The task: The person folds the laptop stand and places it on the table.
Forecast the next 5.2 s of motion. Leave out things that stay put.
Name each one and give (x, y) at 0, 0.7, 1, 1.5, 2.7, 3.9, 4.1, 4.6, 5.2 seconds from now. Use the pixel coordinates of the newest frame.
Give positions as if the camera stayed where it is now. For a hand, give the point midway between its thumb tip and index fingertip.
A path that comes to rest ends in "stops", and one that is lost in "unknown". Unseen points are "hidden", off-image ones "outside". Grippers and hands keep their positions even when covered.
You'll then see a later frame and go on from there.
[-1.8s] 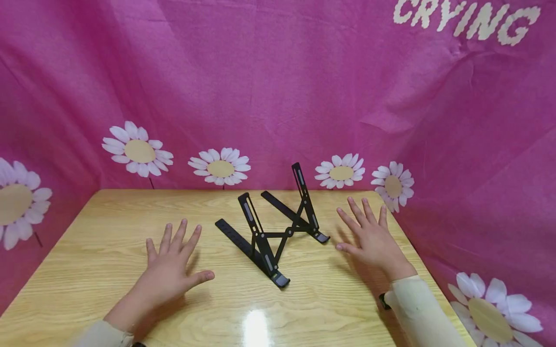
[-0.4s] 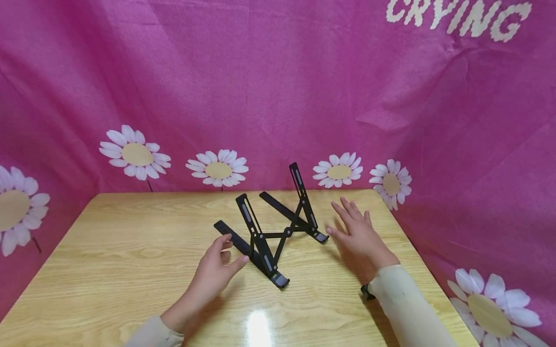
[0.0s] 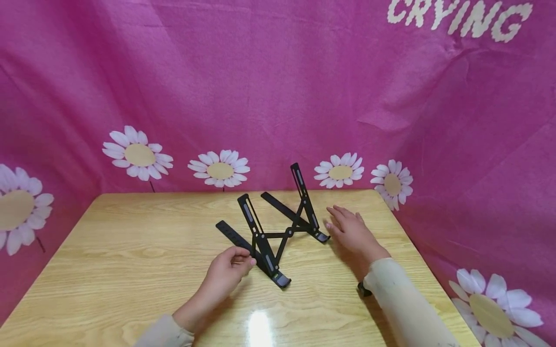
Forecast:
left hand: (257, 253) (270, 252) (273, 250) (272, 249) (253, 241) (248, 234) (248, 232) stops
right hand: (328, 213) (316, 206) (310, 205) (313, 209) (316, 223) (312, 225) stops

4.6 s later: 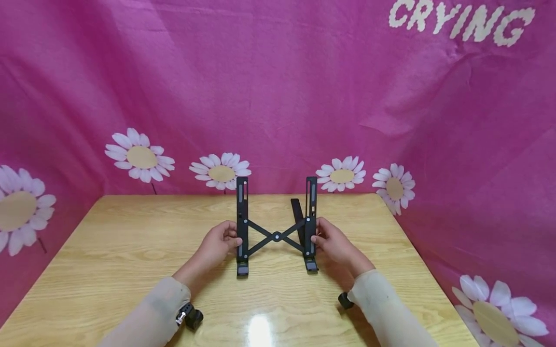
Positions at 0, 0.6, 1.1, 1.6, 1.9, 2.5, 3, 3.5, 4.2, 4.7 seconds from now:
black folding laptop stand: (276, 233) (277, 233) (276, 228) (273, 226) (273, 225) (269, 225) stops
left hand: (247, 232) (248, 231) (253, 231) (253, 231) (254, 231) (254, 231) (254, 231) (254, 231) (259, 231) (260, 231)
right hand: (312, 230) (311, 230) (306, 230) (300, 230) (299, 230) (293, 230) (288, 231) (283, 231) (282, 232) (278, 232)

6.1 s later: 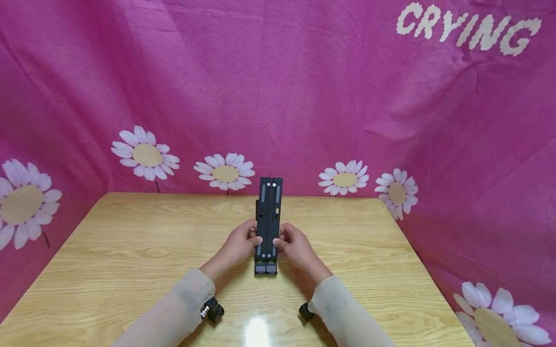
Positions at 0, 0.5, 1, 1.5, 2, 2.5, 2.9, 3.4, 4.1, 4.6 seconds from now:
black folding laptop stand: (268, 226) (269, 225) (269, 225) (270, 225) (273, 227) (278, 228) (279, 229) (282, 228) (282, 229) (282, 233)
left hand: (267, 232) (267, 231) (267, 242) (266, 256) (266, 253) (265, 253) (265, 255) (262, 253) (265, 257) (261, 258)
right hand: (277, 235) (279, 235) (294, 214) (286, 184) (288, 186) (296, 187) (294, 190) (301, 193) (300, 194) (304, 197)

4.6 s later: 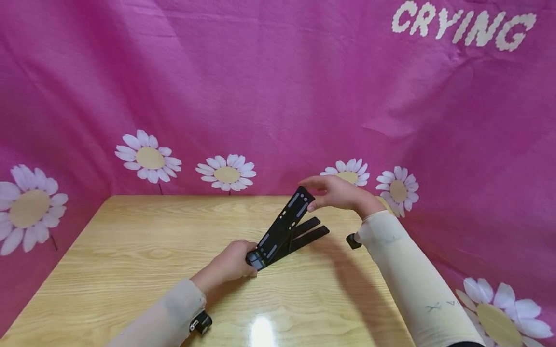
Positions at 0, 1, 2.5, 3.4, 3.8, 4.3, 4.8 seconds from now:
black folding laptop stand: (283, 231) (271, 238) (263, 240) (264, 239) (264, 240) (267, 241) (269, 241)
left hand: (263, 257) (244, 251) (286, 199) (293, 201) (293, 201) (292, 201) (289, 206)
right hand: (304, 196) (295, 203) (309, 229) (310, 235) (311, 242) (313, 246) (311, 251)

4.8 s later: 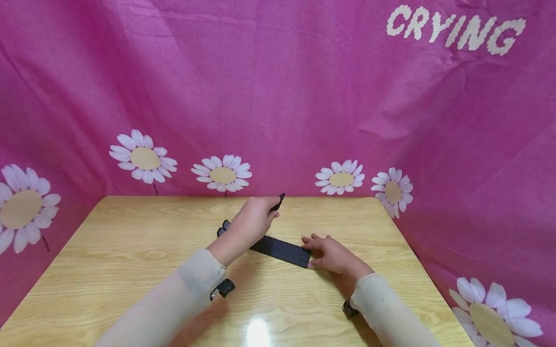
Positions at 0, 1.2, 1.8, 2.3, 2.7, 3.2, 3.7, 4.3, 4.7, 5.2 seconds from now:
black folding laptop stand: (265, 242) (273, 239) (276, 241) (274, 241) (271, 241) stops
left hand: (284, 207) (282, 205) (285, 206) (281, 206) (279, 207) (275, 206) (268, 206) (262, 222) (264, 225) (264, 227)
right hand: (307, 252) (303, 257) (297, 258) (292, 262) (286, 263) (284, 263) (285, 247) (283, 230) (279, 226) (279, 226)

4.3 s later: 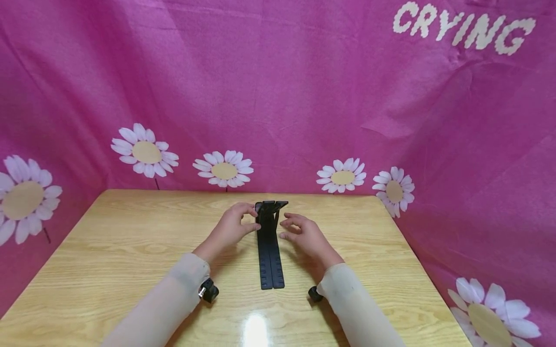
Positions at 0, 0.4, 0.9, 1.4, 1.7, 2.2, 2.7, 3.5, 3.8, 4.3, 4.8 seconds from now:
left hand: (263, 219) (264, 222) (265, 224) (265, 225) (265, 223) (266, 218) (266, 212) (267, 218) (267, 221) (267, 228) (268, 234)
right hand: (283, 227) (280, 223) (280, 223) (278, 224) (278, 222) (279, 219) (278, 212) (280, 218) (279, 222) (278, 228) (276, 235)

